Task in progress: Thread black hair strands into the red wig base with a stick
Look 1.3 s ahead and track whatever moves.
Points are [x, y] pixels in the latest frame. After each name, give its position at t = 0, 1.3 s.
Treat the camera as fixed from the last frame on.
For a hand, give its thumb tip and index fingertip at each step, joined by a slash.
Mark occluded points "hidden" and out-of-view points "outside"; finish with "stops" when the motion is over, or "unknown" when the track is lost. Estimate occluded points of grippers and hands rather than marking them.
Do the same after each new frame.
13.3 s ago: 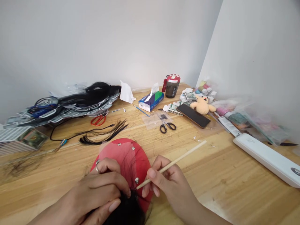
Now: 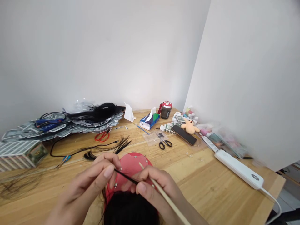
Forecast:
small lock of black hair strands: [127, 177] [133, 183]
left hand: [125, 159]/[127, 165] [124, 187]/[135, 176]

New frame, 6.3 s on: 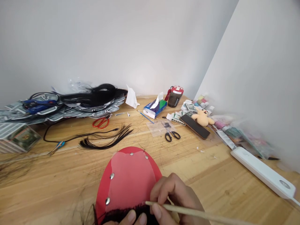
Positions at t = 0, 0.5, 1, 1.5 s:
thin wooden hook stick: [206, 216] [211, 189] [210, 188] [204, 183]
right hand: [154, 202]/[156, 209] [155, 196]/[155, 201] [153, 194]/[153, 204] [152, 192]/[155, 201]

